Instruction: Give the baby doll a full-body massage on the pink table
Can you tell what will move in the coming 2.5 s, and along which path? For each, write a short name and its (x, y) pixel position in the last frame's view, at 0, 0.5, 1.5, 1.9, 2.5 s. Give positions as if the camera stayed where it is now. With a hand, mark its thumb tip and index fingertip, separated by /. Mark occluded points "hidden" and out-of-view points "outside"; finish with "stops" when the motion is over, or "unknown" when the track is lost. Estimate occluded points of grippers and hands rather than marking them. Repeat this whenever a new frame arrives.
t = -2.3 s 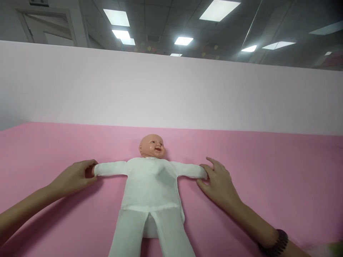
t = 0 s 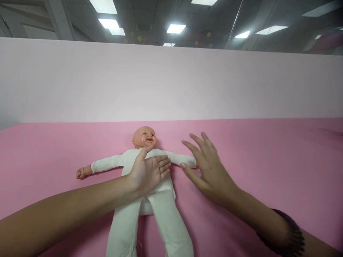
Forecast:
small bottle with green lid: (205, 181) (209, 174) stops
left hand: (157, 146)/(172, 156) (155, 144)/(166, 126) (138, 176)/(142, 160) (139, 174)/(137, 152) (138, 173)/(139, 155)
right hand: (183, 165)/(180, 146) (128, 178)/(147, 129) (151, 170)/(145, 159) (149, 169)/(148, 153) (152, 167)/(146, 156)

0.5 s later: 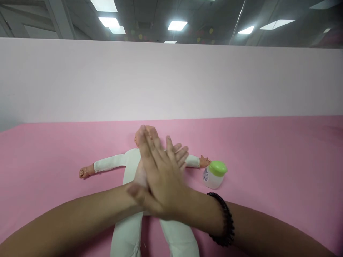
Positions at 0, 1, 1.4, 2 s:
left hand: (158, 144)/(170, 126) (141, 177)/(144, 160) (142, 174)/(139, 152) (140, 173)/(141, 155)
right hand: (131, 180)/(151, 129) (154, 171)/(148, 159) (152, 169)/(150, 153) (154, 168)/(148, 156)

